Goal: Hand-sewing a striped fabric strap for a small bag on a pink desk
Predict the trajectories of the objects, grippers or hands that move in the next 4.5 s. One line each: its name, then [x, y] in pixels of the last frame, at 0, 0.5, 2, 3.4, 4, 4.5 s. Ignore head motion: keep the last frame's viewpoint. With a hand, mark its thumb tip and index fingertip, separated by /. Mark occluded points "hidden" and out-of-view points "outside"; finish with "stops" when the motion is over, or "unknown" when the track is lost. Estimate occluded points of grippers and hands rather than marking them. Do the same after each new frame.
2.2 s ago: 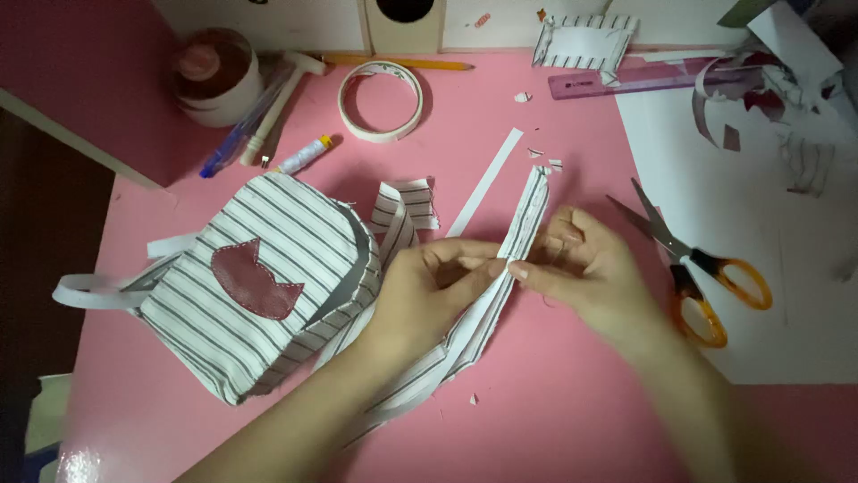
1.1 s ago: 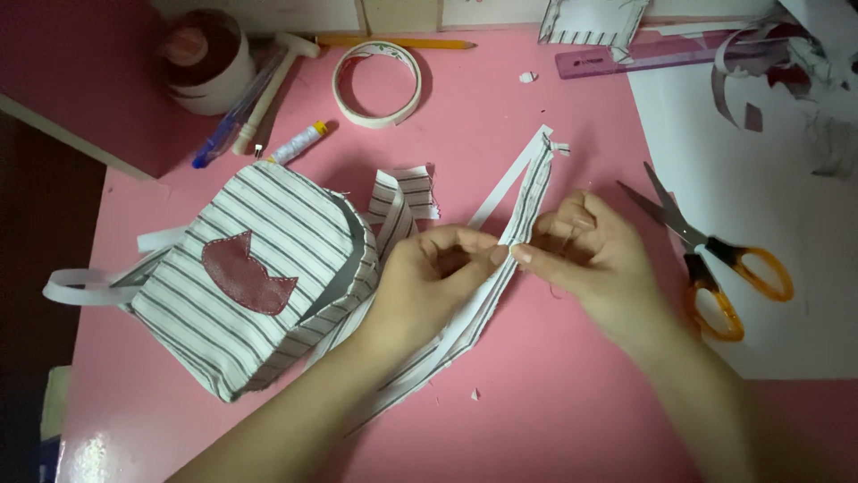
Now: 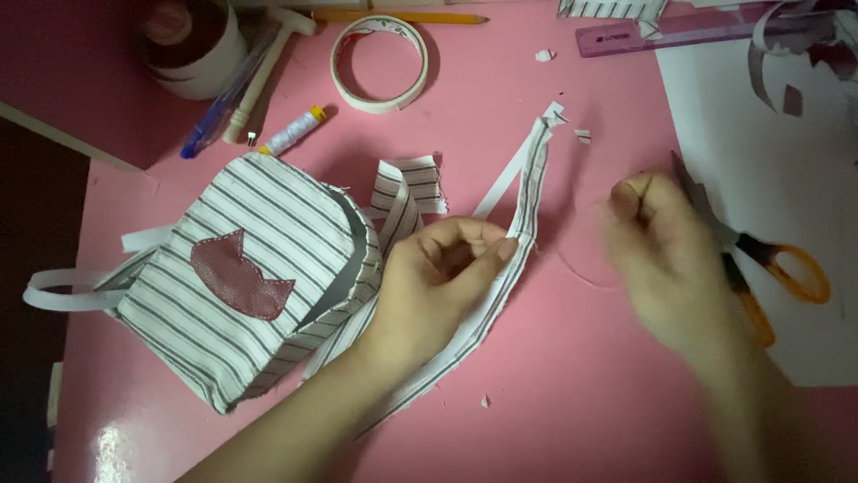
striped fabric strap with white backing strip: [496, 284] [501, 279] [503, 288] [533, 326] [540, 353] [539, 365]
sewing needle with white thread: [619, 196] [552, 247] [531, 257] [555, 284] [695, 208] [833, 133]
left hand: [509, 247]/[508, 245] [511, 246]/[509, 239] [518, 255]/[512, 251] [548, 312]/[533, 263] [560, 335]/[552, 275] [560, 351]/[559, 283]
right hand: [607, 211]/[616, 220] [565, 260]/[570, 258] [545, 276]/[557, 287] [563, 265]/[558, 254] [785, 160]/[773, 129] [805, 147]/[830, 217]

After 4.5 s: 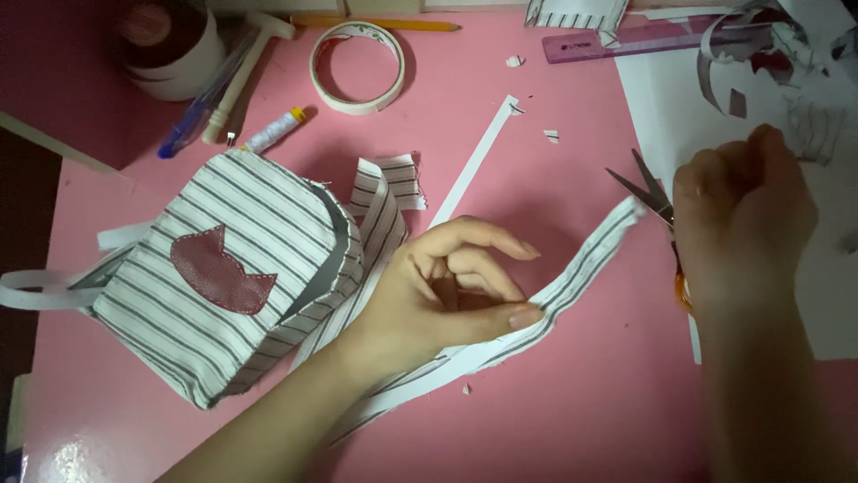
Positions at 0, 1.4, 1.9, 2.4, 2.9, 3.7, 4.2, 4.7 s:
striped fabric strap with white backing strip: [512, 335] [491, 287] [487, 289] [487, 287] [487, 291] [486, 285] stops
sewing needle with white thread: [764, 127] hidden hidden hidden hidden hidden hidden [545, 213]
left hand: [531, 322]/[528, 259] [508, 256]/[511, 258] [506, 254]/[509, 256] [503, 250]/[505, 252] [503, 252]/[505, 260] [503, 249]/[502, 247] [499, 245]/[505, 241] [495, 242]/[500, 239]
right hand: [742, 140]/[767, 202] [530, 239]/[532, 239] [528, 240]/[533, 241] [523, 249]/[575, 264] [519, 249]/[547, 266] [522, 246]/[535, 264] [521, 239]/[523, 248] [536, 231]/[541, 210]

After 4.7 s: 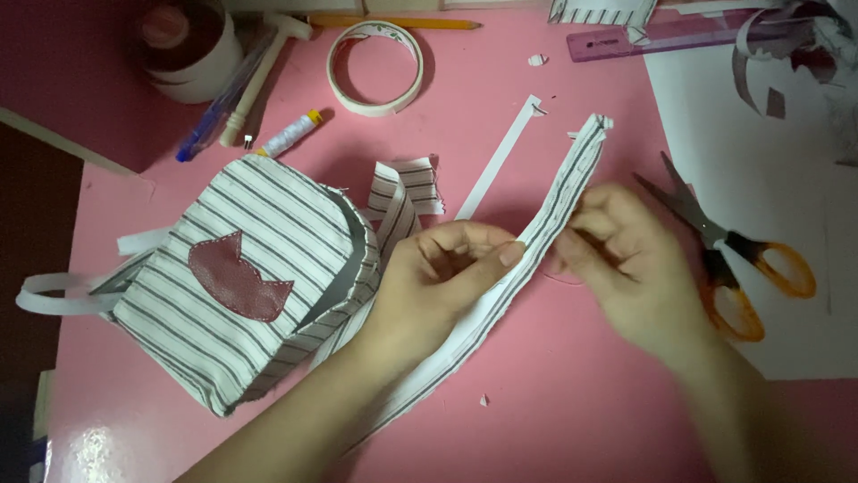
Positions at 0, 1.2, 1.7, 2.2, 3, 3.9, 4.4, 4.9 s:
striped fabric strap with white backing strip: [501, 293] [494, 307] [495, 296] [517, 331] [535, 329] [521, 328] [519, 316] [517, 305]
sewing needle with white thread: [570, 221] hidden [589, 198] [587, 206] [583, 221] [649, 202] [648, 200] [637, 205]
left hand: [518, 253]/[523, 250] [518, 264]/[522, 263] [513, 254]/[514, 251] [544, 295]/[550, 294] [558, 297]/[565, 293] [548, 270]/[547, 249] [538, 274]/[544, 242] [523, 258]/[525, 254]
right hand: [560, 239]/[565, 217] [552, 247]/[547, 240] [585, 209]/[583, 198] [583, 271]/[562, 231] [587, 242]/[584, 232] [561, 251]/[627, 242] [552, 259]/[631, 245] [544, 268]/[621, 256]

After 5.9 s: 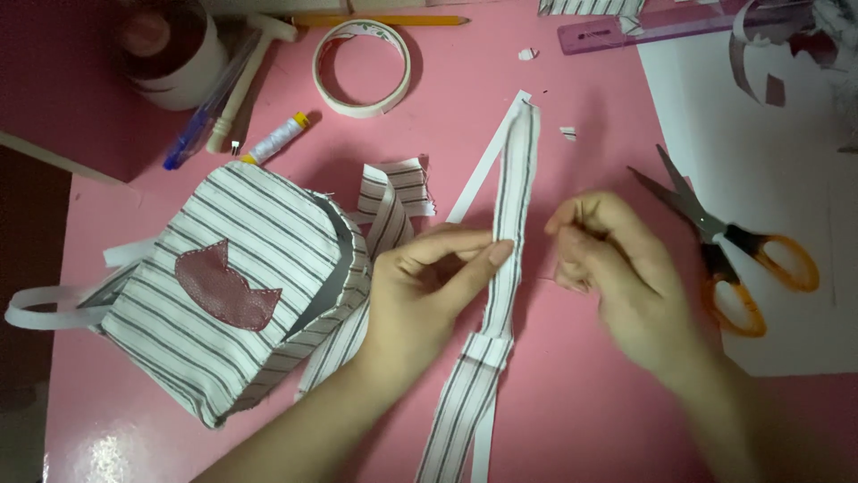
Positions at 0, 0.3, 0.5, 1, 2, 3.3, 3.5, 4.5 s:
striped fabric strap with white backing strip: [500, 298] [506, 298] [506, 299] [499, 303] [484, 295] [496, 304] [498, 303] [498, 317]
sewing needle with white thread: [576, 215] [589, 231] [588, 232] [585, 233] [534, 241] [519, 255] [514, 251] [525, 258]
left hand: [504, 253]/[504, 242] [509, 257]/[512, 241] [511, 259]/[516, 245] [514, 265]/[518, 250] [489, 245]/[494, 233] [499, 251]/[502, 238] [499, 254]/[502, 249] [508, 267]/[512, 259]
right hand: [568, 237]/[552, 241] [540, 249]/[535, 246] [535, 259]/[532, 253] [531, 262]/[528, 256] [543, 260]/[543, 262] [533, 268]/[545, 285] [531, 278]/[525, 274] [554, 259]/[546, 283]

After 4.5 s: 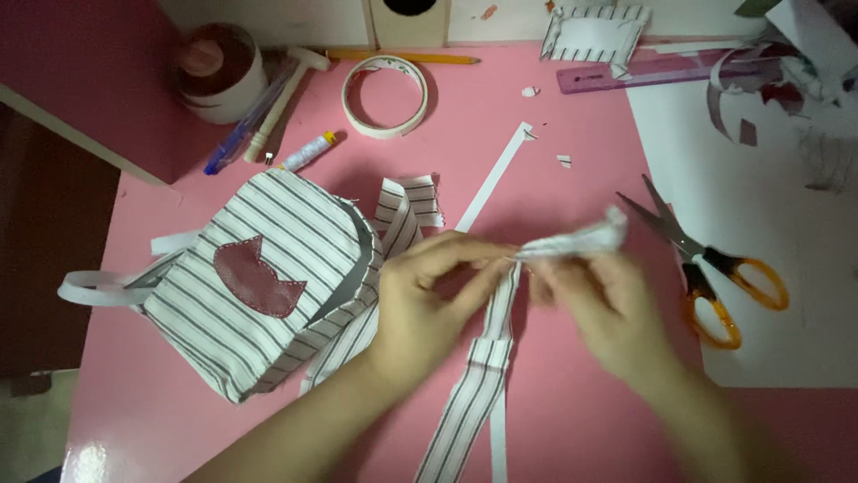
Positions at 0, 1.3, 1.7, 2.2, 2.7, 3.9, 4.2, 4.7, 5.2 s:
striped fabric strap with white backing strip: [499, 309] [515, 331] [514, 331] [502, 313] [509, 284] [562, 297] [561, 279] [526, 296] [489, 241]
sewing needle with white thread: [523, 260] [615, 183] [760, 153] [616, 191] [542, 270] [573, 232] [575, 228] [569, 252] [648, 187]
left hand: [508, 264]/[513, 256] [520, 284]/[518, 267] [520, 283]/[517, 276] [497, 257]/[492, 245] [479, 232]/[480, 206] [582, 400]/[620, 378] [563, 444]/outside [519, 271]/[517, 268] [484, 224]/[485, 220]
right hand: [548, 262]/[541, 283] [647, 180]/[640, 193] [752, 156]/[783, 205] [619, 217]/[615, 201] [512, 300]/[525, 295] [538, 256]/[530, 243] [566, 246]/[565, 237] [520, 274]/[520, 267] [593, 208]/[625, 221]

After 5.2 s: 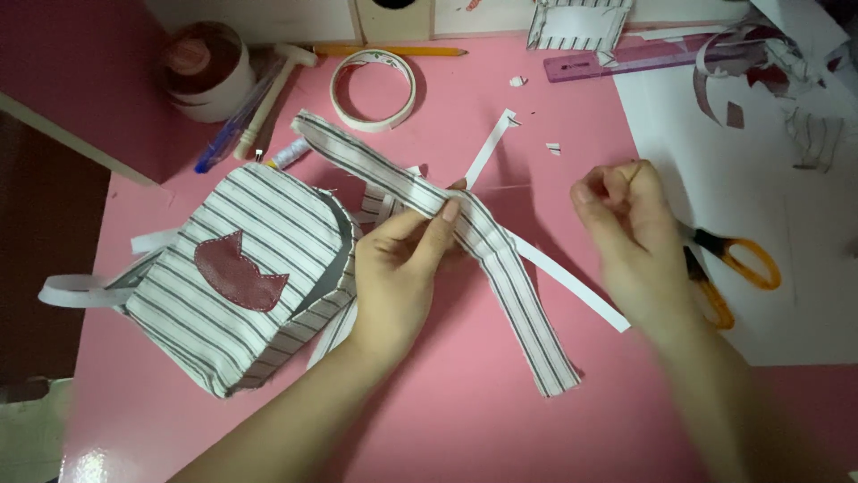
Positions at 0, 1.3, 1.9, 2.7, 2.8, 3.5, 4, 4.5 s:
striped fabric strap with white backing strip: [472, 225] [456, 216] [473, 238] [407, 222] [404, 219] [525, 289] [546, 294] [613, 228]
sewing needle with white thread: [630, 166] [583, 240] [590, 229] [599, 214] [616, 206] [763, 113] [590, 207] hidden
left hand: [465, 208]/[467, 204] [434, 206]/[447, 209] [486, 242]/[454, 290] [395, 179]/[424, 166] [390, 180]/[416, 163] [535, 297]/[567, 291] [574, 324]/[589, 320] [540, 295]/[504, 313]
right hand: [576, 190]/[609, 202] [568, 294]/[564, 287] [572, 255]/[519, 203] [613, 225]/[601, 221] [629, 216]/[615, 209] [779, 151]/[773, 143] [566, 210]/[562, 231] [700, 133]/[733, 183]

